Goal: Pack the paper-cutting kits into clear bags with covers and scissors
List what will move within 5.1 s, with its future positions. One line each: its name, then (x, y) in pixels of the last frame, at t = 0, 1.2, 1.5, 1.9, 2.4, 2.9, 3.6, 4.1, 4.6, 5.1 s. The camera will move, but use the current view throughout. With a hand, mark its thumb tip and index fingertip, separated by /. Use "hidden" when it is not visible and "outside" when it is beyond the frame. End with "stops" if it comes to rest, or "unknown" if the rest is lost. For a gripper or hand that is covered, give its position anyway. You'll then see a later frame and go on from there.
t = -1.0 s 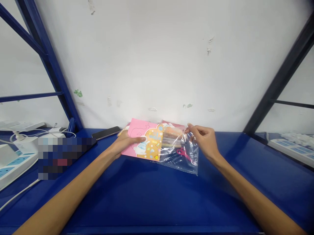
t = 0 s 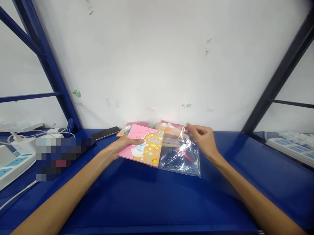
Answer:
light pink paper stack with rabbit cover: (143, 145) (144, 145) (145, 144) (144, 143) (145, 147) (150, 164) (161, 126) (160, 130) (163, 144) (162, 152)
clear plastic bag: (180, 151) (181, 153) (182, 154) (179, 153) (178, 161) (179, 191) (163, 155) (162, 155) (163, 149) (162, 151)
left hand: (146, 142)/(147, 139) (145, 142)/(147, 137) (146, 141)/(147, 133) (146, 140)/(147, 132) (146, 145)/(149, 137) (152, 156)/(156, 149) (153, 142)/(157, 138) (152, 140)/(155, 137) stops
right hand: (187, 125)/(185, 135) (185, 124)/(185, 135) (185, 127)/(183, 135) (184, 127)/(182, 136) (184, 131)/(174, 135) (170, 168)/(165, 171) (172, 140)/(165, 140) (171, 142)/(164, 135) (171, 141)/(165, 138) (171, 142)/(164, 137)

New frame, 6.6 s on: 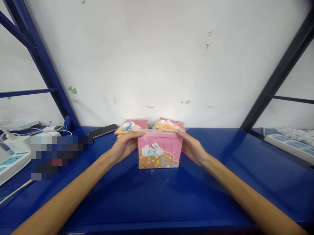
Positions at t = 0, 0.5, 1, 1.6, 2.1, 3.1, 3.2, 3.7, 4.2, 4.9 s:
light pink paper stack with rabbit cover: (159, 150) (159, 150) (159, 150) (159, 150) (159, 150) (161, 173) (161, 174) (161, 173) (161, 173) (162, 175)
clear plastic bag: (159, 149) (159, 149) (159, 149) (159, 149) (159, 149) (161, 172) (161, 172) (161, 172) (161, 173) (162, 175)
pink scissors: (185, 154) (185, 154) (185, 154) (185, 154) (185, 154) (185, 154) (185, 154) (181, 151) (180, 145) (168, 147)
left hand: (143, 133)/(151, 131) (143, 134)/(152, 132) (143, 130)/(152, 130) (143, 132)/(153, 132) (143, 131)/(153, 130) (147, 150)/(151, 154) (148, 150)/(151, 156) (147, 149)/(152, 148) (151, 152)/(155, 151) (156, 157)/(159, 154)
right hand: (176, 130)/(163, 129) (175, 130)/(163, 131) (177, 128)/(163, 129) (175, 131)/(162, 130) (175, 129)/(162, 130) (178, 146)/(181, 146) (177, 148)/(181, 147) (178, 149)/(180, 149) (176, 144)/(175, 138) (165, 145)/(164, 137)

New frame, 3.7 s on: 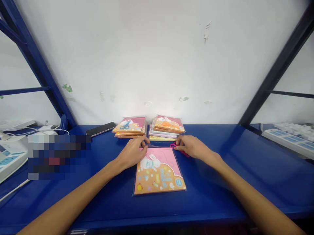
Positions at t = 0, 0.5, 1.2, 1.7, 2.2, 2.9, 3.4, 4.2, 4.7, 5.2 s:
pink scissors: (178, 148) (176, 142) (164, 143) (163, 142) (163, 142) (164, 143) (165, 141) (163, 147) (163, 148) (162, 163)
left hand: (145, 147)/(150, 145) (149, 150)/(153, 149) (154, 154)/(158, 152) (154, 154)/(159, 151) (155, 155)/(158, 154) (154, 154)/(158, 153) stops
right hand: (176, 146)/(178, 146) (174, 141)/(173, 135) (162, 142)/(162, 135) (164, 138)/(165, 133) (163, 138)/(165, 133) (163, 139)/(165, 134) (164, 137)/(167, 132) (164, 140)/(163, 140) (165, 138)/(165, 139) (161, 145)/(160, 151)

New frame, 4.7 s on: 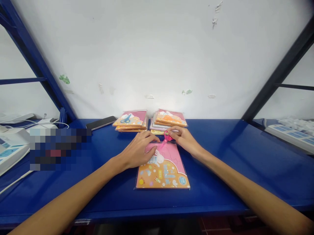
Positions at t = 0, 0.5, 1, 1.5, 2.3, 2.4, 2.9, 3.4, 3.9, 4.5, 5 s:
light pink paper stack with rabbit cover: (162, 166) (162, 167) (161, 166) (161, 166) (160, 160) (159, 159) (160, 157) (162, 157) (164, 147) (165, 149) (163, 152)
clear plastic bag: (162, 166) (162, 166) (161, 166) (161, 165) (160, 159) (159, 158) (160, 157) (162, 156) (164, 147) (165, 148) (163, 152)
pink scissors: (165, 141) (165, 156) (165, 155) (165, 156) (165, 149) (164, 148) (165, 148) (168, 148) (172, 143) (175, 158) (172, 158)
left hand: (155, 147)/(160, 144) (153, 146)/(158, 145) (151, 143)/(155, 144) (150, 143)/(154, 145) (145, 130)/(152, 131) (144, 128)/(152, 130) (145, 128)/(150, 127) (157, 134)/(156, 126) (159, 135)/(156, 121) (169, 149)/(166, 130) (155, 132)/(154, 128)
right hand: (167, 132)/(166, 133) (163, 138)/(162, 145) (166, 143)/(168, 144) (165, 140)/(168, 143) (168, 132)/(172, 141) (169, 130)/(173, 139) (172, 128)/(170, 134) (175, 124)/(176, 134) (182, 119)/(181, 129) (184, 119)/(183, 131) (173, 126)/(176, 135)

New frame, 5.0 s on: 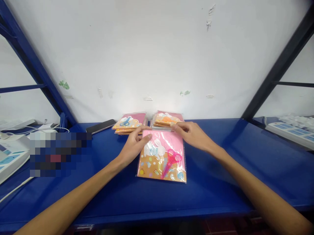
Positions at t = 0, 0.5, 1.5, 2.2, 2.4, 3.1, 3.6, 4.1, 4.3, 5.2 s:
light pink paper stack with rabbit cover: (162, 155) (161, 165) (162, 166) (162, 167) (162, 167) (160, 166) (161, 170) (159, 172) (162, 170) (157, 155)
clear plastic bag: (162, 154) (161, 164) (162, 166) (162, 167) (162, 167) (160, 166) (161, 170) (159, 172) (162, 170) (157, 155)
pink scissors: (171, 161) (169, 166) (170, 166) (170, 167) (171, 166) (170, 167) (171, 169) (171, 170) (172, 168) (167, 155)
left hand: (154, 135)/(153, 130) (149, 142)/(152, 145) (150, 151)/(160, 148) (156, 156)/(159, 149) (156, 154)/(159, 149) (150, 145)/(151, 147) (148, 147)/(150, 147) (148, 147)/(148, 149) (150, 142)/(150, 146) (147, 134)/(150, 135)
right hand: (171, 128)/(175, 137) (171, 143)/(169, 145) (173, 144)/(165, 147) (175, 146)/(165, 148) (175, 146)/(166, 149) (166, 144)/(168, 142) (164, 148)/(168, 147) (161, 148)/(167, 148) (162, 144)/(167, 145) (165, 134)/(160, 141)

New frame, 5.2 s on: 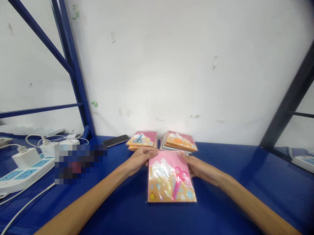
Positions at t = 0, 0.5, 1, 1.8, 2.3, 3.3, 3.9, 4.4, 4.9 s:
light pink paper stack with rabbit cover: (170, 176) (184, 129) (179, 135) stops
clear plastic bag: (170, 176) (184, 129) (179, 135) stops
pink scissors: (179, 179) (190, 131) (185, 137) stops
magenta paper stack with rabbit cover: (143, 138) (143, 138) (143, 138) (140, 139) (145, 140) (161, 154) (172, 176) (172, 177) (177, 178)
clear plastic bag: (143, 138) (143, 138) (143, 138) (140, 139) (145, 140) hidden (122, 162) (122, 175) (122, 175)
blue scissors: (138, 139) (138, 139) (138, 139) (135, 138) (139, 134) (155, 145) (161, 166) (162, 167) (167, 168)
left hand: (161, 153)/(163, 155) (147, 137)/(151, 143) (138, 139)/(141, 138) (129, 135)/(128, 135) (133, 134)/(129, 127) unknown
right hand: (179, 156)/(172, 162) (192, 126)/(187, 131) (184, 135)/(188, 132) (179, 146)/(176, 145) (169, 157)/(161, 148) (173, 149)/(173, 154) (181, 169)/(183, 170) (179, 169)/(181, 172) (183, 172)/(184, 175)

